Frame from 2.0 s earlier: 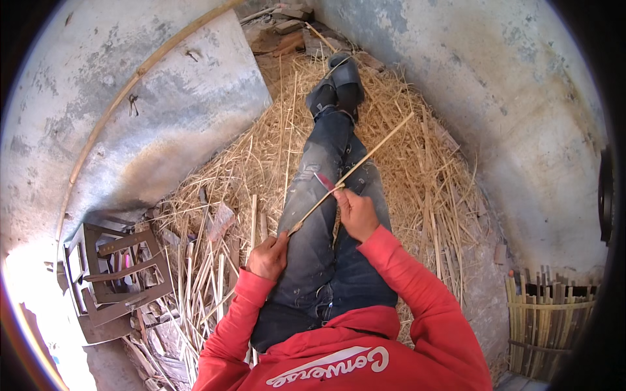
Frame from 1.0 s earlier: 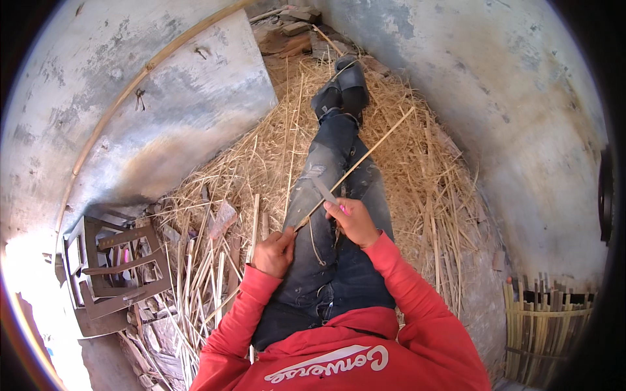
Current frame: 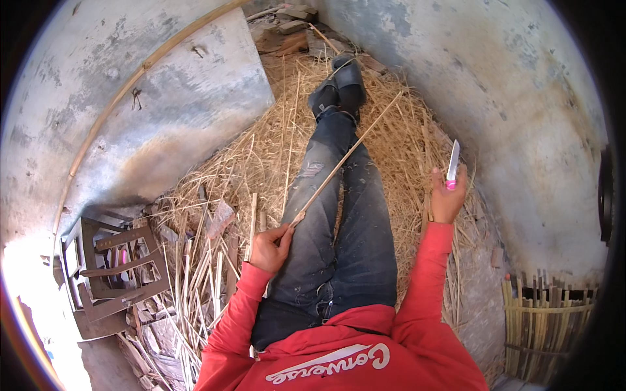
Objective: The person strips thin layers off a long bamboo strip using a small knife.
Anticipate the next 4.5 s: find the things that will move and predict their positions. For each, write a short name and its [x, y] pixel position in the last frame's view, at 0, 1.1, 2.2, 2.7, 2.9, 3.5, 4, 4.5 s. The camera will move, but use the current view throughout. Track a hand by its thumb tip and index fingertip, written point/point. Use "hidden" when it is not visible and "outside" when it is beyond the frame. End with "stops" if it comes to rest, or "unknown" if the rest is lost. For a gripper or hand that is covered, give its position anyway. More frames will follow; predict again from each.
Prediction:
long thin bamboo strip: [341, 162] [345, 168] [341, 180] [342, 177] [340, 175] [341, 177] [342, 175] [341, 168]
small knife with pink handle: [452, 172] [312, 211] [331, 199] [357, 168] [370, 152] [349, 167] [337, 178] [309, 212]
left hand: [290, 232]/[287, 228] [293, 231]/[291, 226] [281, 245]/[279, 240] [281, 243]/[278, 237] [281, 244]/[279, 238] [282, 245]/[283, 235] [282, 244]/[283, 233] [288, 235]/[286, 228]
right hand: [448, 168]/[454, 172] [318, 217]/[325, 226] [335, 202]/[338, 212] [363, 175]/[361, 182] [372, 159]/[370, 164] [354, 177]/[357, 180] [341, 185]/[346, 188] [320, 219]/[323, 223]

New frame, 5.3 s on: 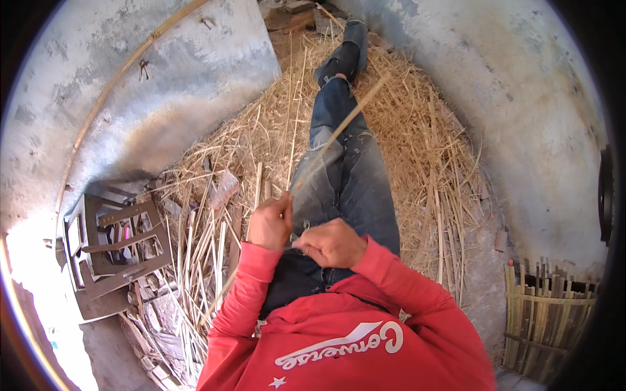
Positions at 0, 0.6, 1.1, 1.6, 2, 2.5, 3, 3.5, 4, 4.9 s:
long thin bamboo strip: [328, 145] [370, 157] [382, 147] [354, 133] [350, 135] [347, 142] [345, 139] [334, 149] [335, 152] [348, 148]
small knife with pink handle: [296, 245] [392, 167] [353, 178] [325, 204] [322, 204] [337, 186] [333, 169] [365, 120] [418, 72] [357, 138]
left hand: [289, 200]/[287, 197] [312, 222]/[315, 224] [323, 216]/[327, 206] [313, 205]/[317, 206] [309, 211]/[315, 210] [303, 221]/[308, 218] [297, 223]/[300, 220] [286, 231]/[290, 227] [279, 241]/[284, 239] [293, 228]/[292, 217]
right hand: [297, 249]/[312, 247] [367, 175]/[381, 159] [336, 192]/[334, 182] [332, 213]/[329, 196] [323, 207]/[343, 213] [335, 195]/[353, 204] [329, 184]/[348, 191] [352, 146]/[365, 156] [417, 80]/[420, 107] [349, 153]/[355, 157]

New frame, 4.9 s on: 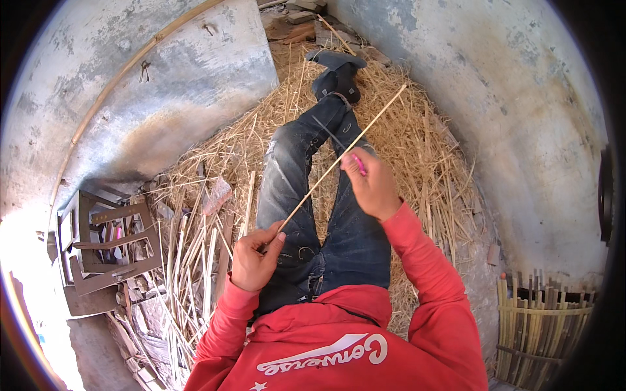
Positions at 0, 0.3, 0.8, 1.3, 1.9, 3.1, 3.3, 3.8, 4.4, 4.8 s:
long thin bamboo strip: [338, 159] [337, 154] [331, 144] [323, 170] [324, 165] [308, 163] [314, 160] [319, 164] [323, 173] [327, 171]
small knife with pink handle: [346, 150] [304, 209] [313, 192] [374, 114] [411, 134] [438, 88] [416, 89] [313, 202] [421, 92] [368, 110]
left hand: [281, 237]/[280, 225] [286, 235]/[288, 237] [281, 234]/[291, 239] [268, 257]/[280, 264] [272, 251]/[281, 254] [260, 266]/[269, 276] [260, 263]/[267, 274] [277, 259]/[286, 268] [265, 276]/[274, 290] [274, 271]/[282, 289]
right hand: [338, 164]/[345, 168] [306, 217]/[324, 216] [308, 209]/[327, 210] [373, 120]/[378, 135] [416, 118]/[408, 143] [434, 86]/[432, 112] [410, 97]/[416, 125] [315, 209]/[336, 210] [415, 103]/[412, 127] [345, 130]/[342, 140]

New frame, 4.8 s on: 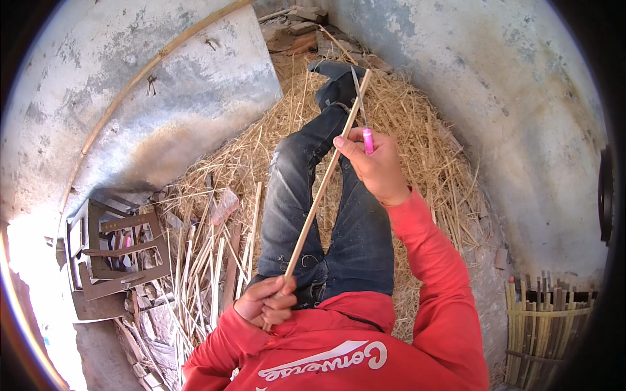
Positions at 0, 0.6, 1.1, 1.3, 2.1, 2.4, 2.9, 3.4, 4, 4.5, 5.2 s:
long thin bamboo strip: [326, 180] [323, 194] [319, 198] [316, 197] [318, 199] [313, 202] [320, 193] [310, 198] [323, 207] [306, 211] [299, 212]
small knife with pink handle: [364, 119] [322, 204] [313, 220] [314, 207] [342, 159] [344, 157] [405, 104] [324, 189] [400, 71] [334, 159] [351, 111]
left hand: [277, 277]/[284, 295] [309, 241]/[315, 220] [306, 248]/[310, 227] [304, 246]/[308, 224] [300, 246]/[314, 241] [297, 247]/[307, 239] [297, 251]/[310, 242] [291, 242]/[302, 215] [297, 256]/[309, 226] [295, 252]/[300, 228] [288, 251]/[293, 227]
right hand: [342, 140]/[340, 149] [319, 214]/[333, 219] [315, 226]/[335, 219] [318, 206]/[338, 199] [335, 181]/[357, 189] [339, 178]/[362, 186] [398, 107]/[408, 135] [324, 198]/[349, 195] [394, 76]/[409, 107] [328, 184]/[348, 195] [350, 127]/[372, 152]

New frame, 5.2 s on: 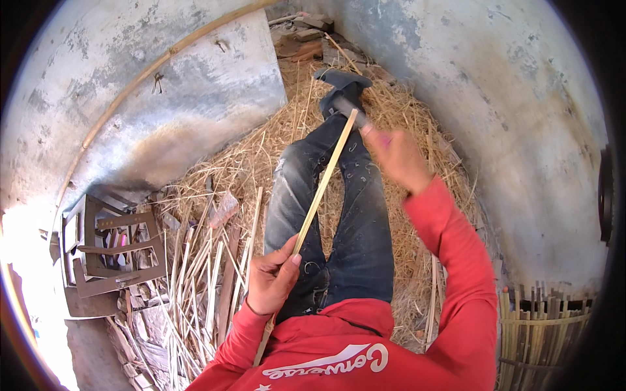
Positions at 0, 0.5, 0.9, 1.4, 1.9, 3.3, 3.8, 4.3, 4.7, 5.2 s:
long thin bamboo strip: [309, 219] [312, 208] [314, 218] [311, 217] [316, 206] [314, 197] [326, 198] [314, 186] [317, 190] [312, 188]
small knife with pink handle: [364, 123] [341, 169] [364, 128] [361, 105] [339, 139] [334, 177] [362, 109] [304, 223] [339, 159] [299, 229]
left hand: [297, 257]/[302, 234] [292, 251]/[306, 225] [294, 255]/[306, 228] [286, 259]/[297, 234] [295, 246]/[311, 225] [292, 265]/[301, 236] [300, 268]/[310, 236] [294, 247]/[301, 218] stops
right hand: [363, 139]/[381, 164] [334, 196]/[354, 202] [357, 142]/[380, 159] [352, 117]/[373, 134] [323, 155]/[330, 167] [352, 169]/[352, 181] [367, 124]/[369, 145] [319, 208]/[328, 216] [340, 176]/[346, 190] [317, 214]/[328, 220]

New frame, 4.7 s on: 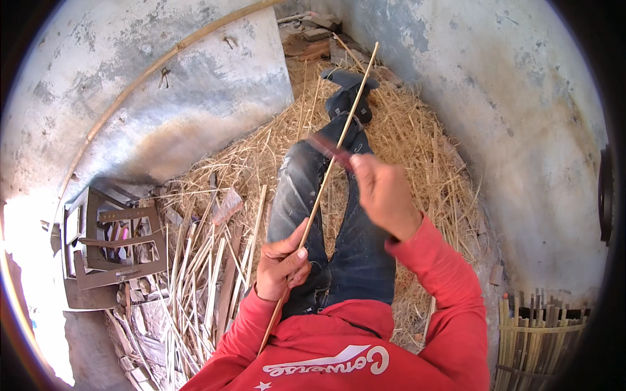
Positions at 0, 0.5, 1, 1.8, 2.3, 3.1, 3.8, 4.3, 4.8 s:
long thin bamboo strip: [321, 190] [316, 188] [318, 187] [339, 183] [328, 183] [339, 186] [317, 184] [345, 184] [326, 179]
small knife with pink handle: [344, 159] [302, 229] [313, 203] [361, 116] [311, 215] [324, 220] [411, 135] [376, 108] [318, 196]
left hand: [305, 252]/[308, 221] [306, 252]/[304, 220] [307, 247]/[304, 218] [311, 264]/[317, 238] [309, 259]/[313, 236] [319, 261]/[318, 235] [294, 240]/[307, 236] [316, 267]/[319, 245] [308, 257]/[312, 238]
right hand: [344, 176]/[351, 190] [321, 213]/[332, 220] [322, 199]/[339, 205] [365, 126]/[371, 148] [322, 219]/[338, 231] [317, 240]/[327, 237] [405, 144]/[411, 159] [385, 117]/[390, 144] [328, 200]/[341, 216]

